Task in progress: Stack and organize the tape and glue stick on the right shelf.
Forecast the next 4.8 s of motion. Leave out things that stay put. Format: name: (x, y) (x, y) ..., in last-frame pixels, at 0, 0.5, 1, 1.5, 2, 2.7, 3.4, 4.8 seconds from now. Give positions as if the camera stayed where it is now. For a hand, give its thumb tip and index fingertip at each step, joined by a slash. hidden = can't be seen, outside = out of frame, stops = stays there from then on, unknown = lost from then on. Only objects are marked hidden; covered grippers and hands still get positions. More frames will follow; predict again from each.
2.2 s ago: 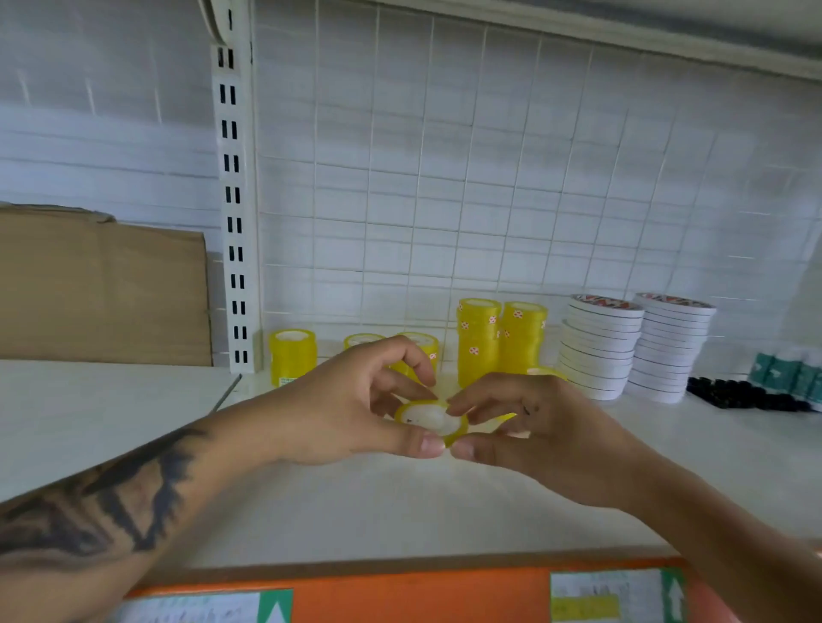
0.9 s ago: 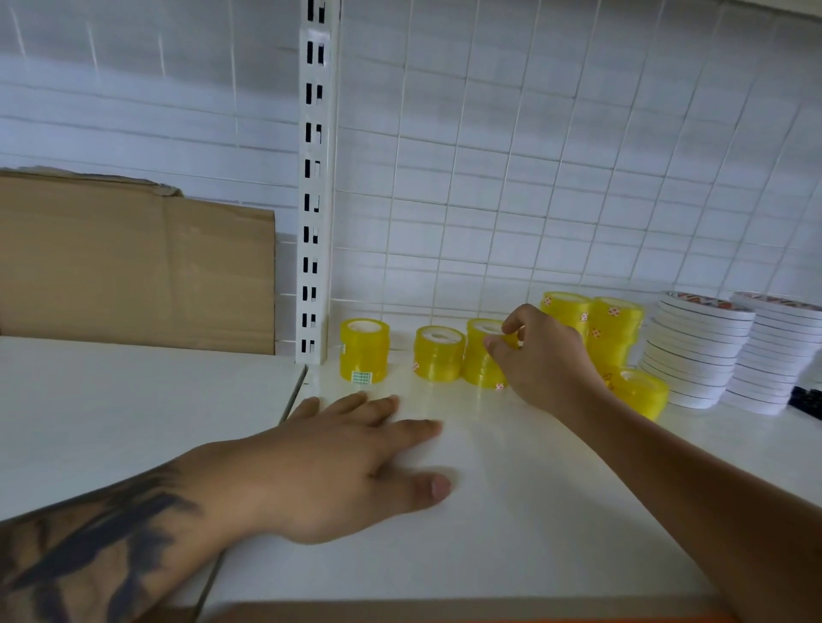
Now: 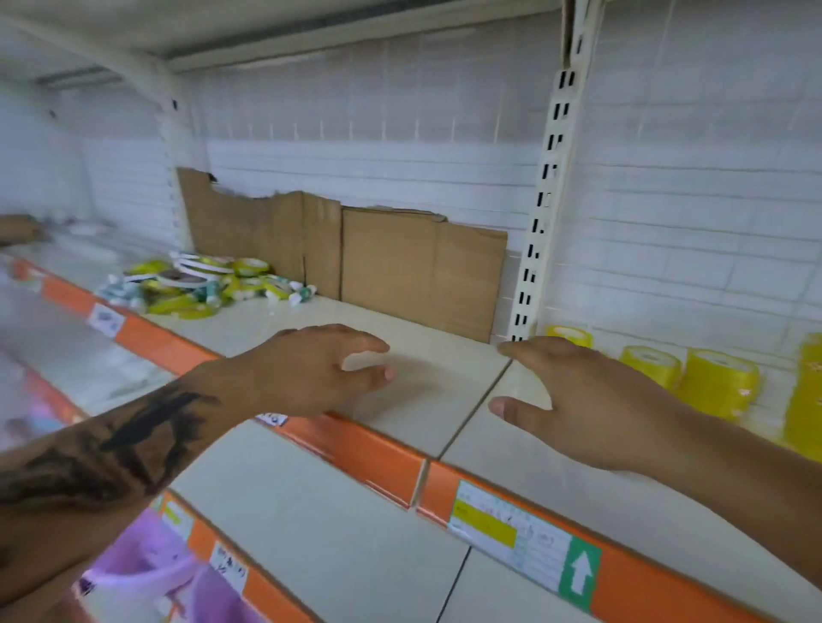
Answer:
green and white glue stick: (306, 294) (306, 294) (301, 299) (327, 312) (400, 333) outside outside outside
green and white glue stick: hidden hidden hidden hidden (295, 297) outside outside outside
left hand: (399, 369)/(396, 346) (203, 316)/(200, 302) (220, 296)/(216, 283) (210, 289)/(216, 270) (279, 305)/(302, 288) outside outside unknown
right hand: (491, 395)/(496, 336) (288, 333)/(310, 305) (259, 299)/(274, 295) (311, 307)/(306, 300) (385, 330)/(375, 324) outside outside outside

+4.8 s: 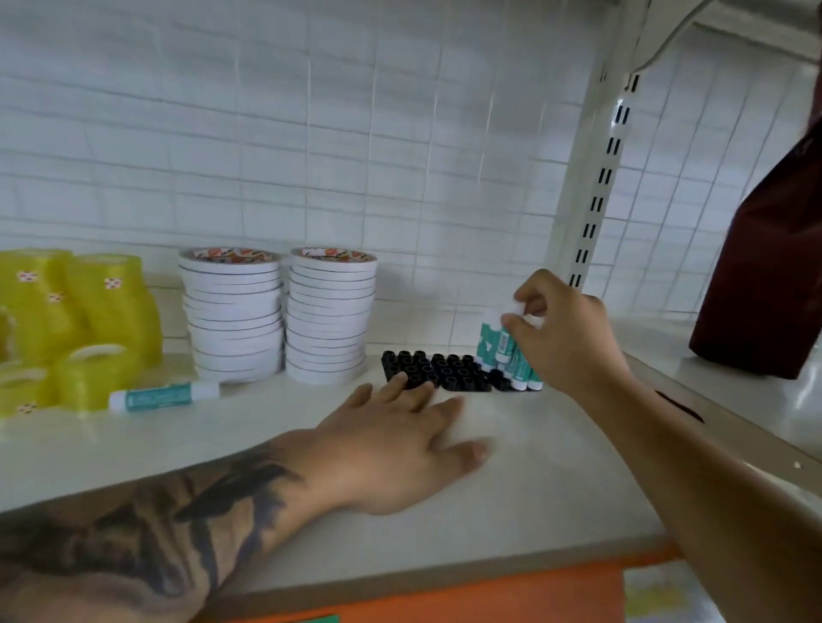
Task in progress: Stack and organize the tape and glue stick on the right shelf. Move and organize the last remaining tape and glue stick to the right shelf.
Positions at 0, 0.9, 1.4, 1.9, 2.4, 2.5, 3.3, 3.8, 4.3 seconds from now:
green and white glue stick: (164, 396) (164, 396) (178, 394) (310, 348) (512, 323) (522, 337) (512, 350) hidden hidden
left hand: (485, 446)/(462, 392) (483, 445)/(460, 398) (177, 397)/(186, 366) (317, 359)/(322, 353) (470, 391)/(450, 342) (478, 410)/(454, 358) (481, 415)/(458, 360) (417, 420)/(402, 380) unknown
right hand: (508, 313)/(517, 299) (509, 338)/(510, 315) (367, 425)/(359, 376) (356, 332)/(361, 310) (505, 278)/(519, 281) (511, 300)/(523, 296) (511, 333)/(513, 316) (490, 357)/(488, 314) outside

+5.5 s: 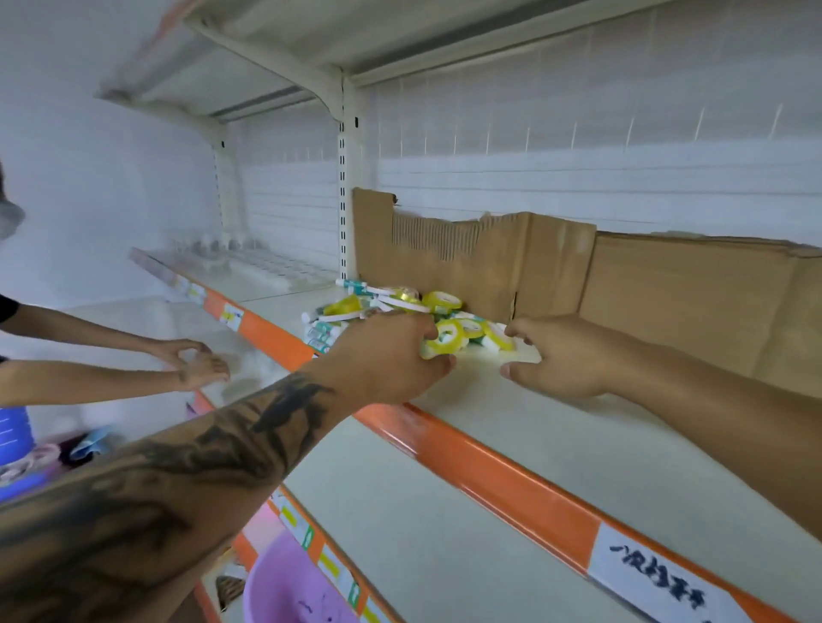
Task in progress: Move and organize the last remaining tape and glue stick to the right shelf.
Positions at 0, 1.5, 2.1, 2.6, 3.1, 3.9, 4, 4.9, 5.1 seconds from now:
yellow tape roll: (446, 338) outside hidden hidden hidden hidden hidden hidden hidden
yellow tape roll: (496, 337) outside hidden hidden hidden hidden hidden hidden hidden
left hand: (453, 359)/(435, 347) outside unknown
right hand: (498, 368)/(504, 332) outside unknown

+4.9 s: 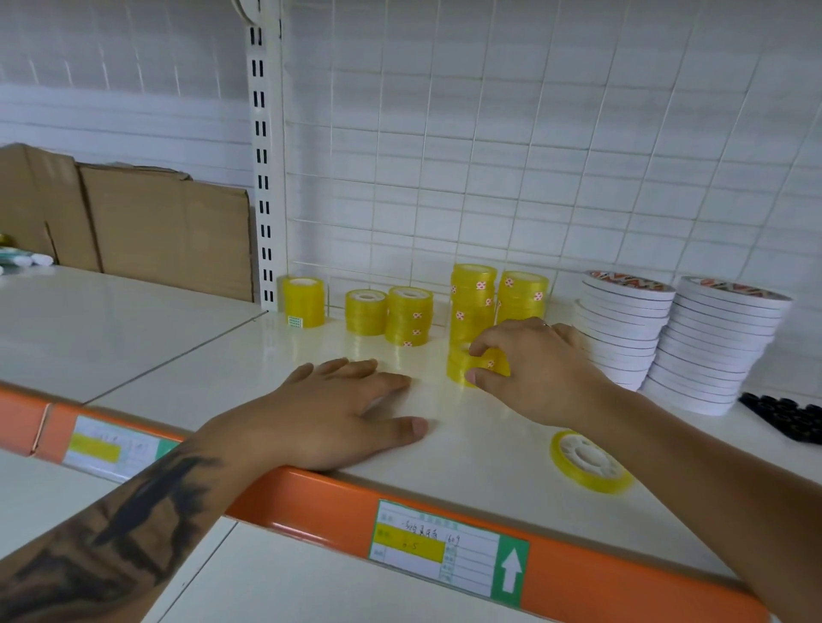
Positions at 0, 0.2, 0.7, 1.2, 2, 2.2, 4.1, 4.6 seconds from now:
yellow tape roll: (591, 460) (591, 460) (591, 460) (553, 430) (351, 286) (365, 279) hidden hidden
left hand: (427, 424)/(416, 376) (427, 425)/(414, 377) (428, 422)/(413, 380) (492, 457)/(489, 391) (363, 296)/(355, 262) (376, 285)/(366, 254) outside outside
right hand: (464, 364)/(470, 349) (466, 362)/(468, 346) (505, 394)/(509, 381) (554, 473)/(561, 415) (387, 474)/(352, 408) (382, 471)/(352, 407) outside outside

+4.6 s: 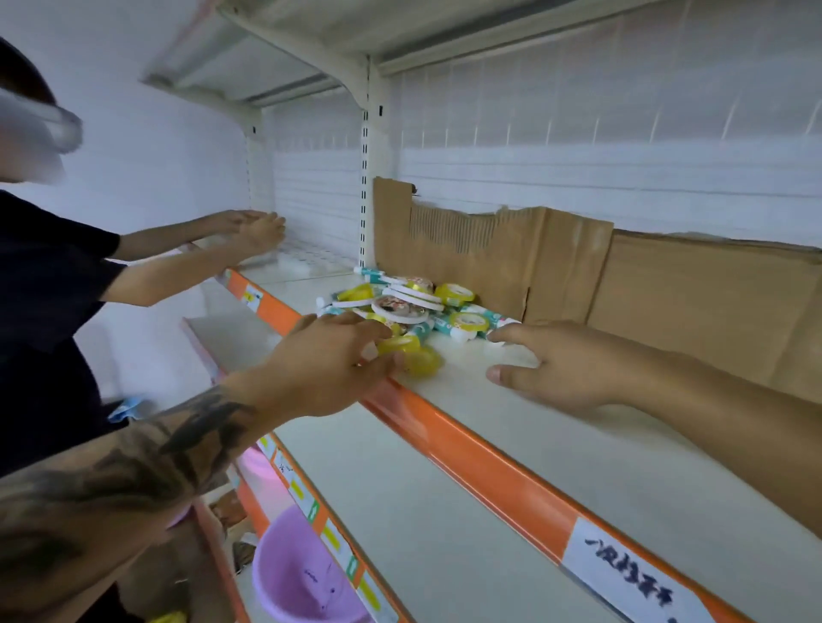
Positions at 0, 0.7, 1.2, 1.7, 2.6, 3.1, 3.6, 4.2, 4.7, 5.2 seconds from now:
yellow tape roll: (470, 321) (480, 323) (748, 459) hidden hidden hidden outside outside outside outside
yellow tape roll: (399, 343) (425, 335) (621, 411) outside hidden hidden hidden hidden hidden hidden
left hand: (399, 352)/(393, 336) (434, 355)/(426, 344) (641, 455)/(639, 380) outside unknown
right hand: (488, 370)/(485, 334) (469, 342)/(486, 327) (716, 501)/(753, 478) unknown

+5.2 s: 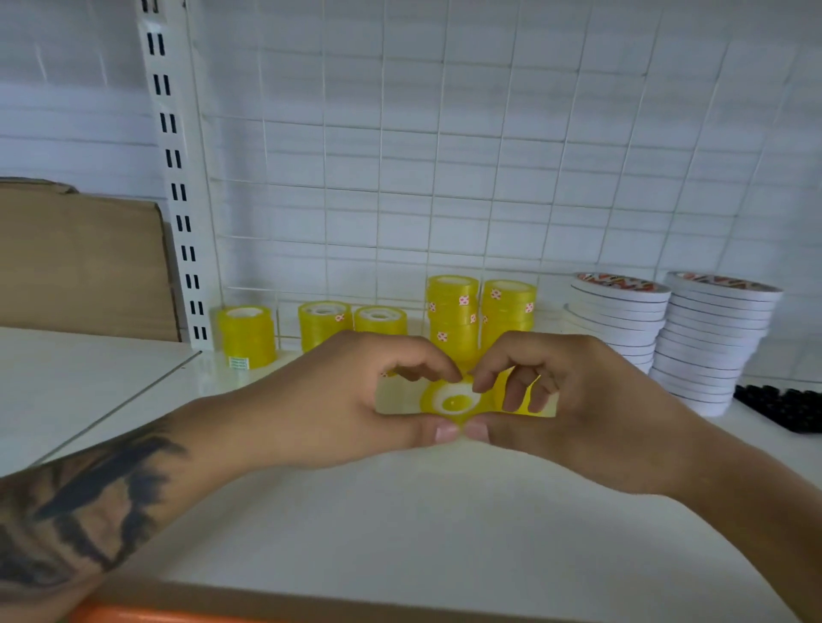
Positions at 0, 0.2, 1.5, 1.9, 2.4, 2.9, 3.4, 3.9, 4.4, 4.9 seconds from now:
yellow tape roll: (456, 401) (464, 381) (451, 395) hidden hidden hidden hidden hidden hidden hidden
green and white glue stick: hidden hidden hidden hidden outside outside outside outside (416, 523) outside
green and white glue stick: hidden hidden hidden hidden outside outside outside outside (219, 477) (794, 480)
left hand: (457, 430)/(463, 384) (458, 409)/(452, 336) (219, 414)/(232, 369) outside outside outside outside outside (255, 500)/(262, 470) outside
right hand: (469, 434)/(477, 400) (481, 409)/(487, 385) (391, 447)/(400, 389) outside outside outside outside outside (478, 548)/(497, 540) outside

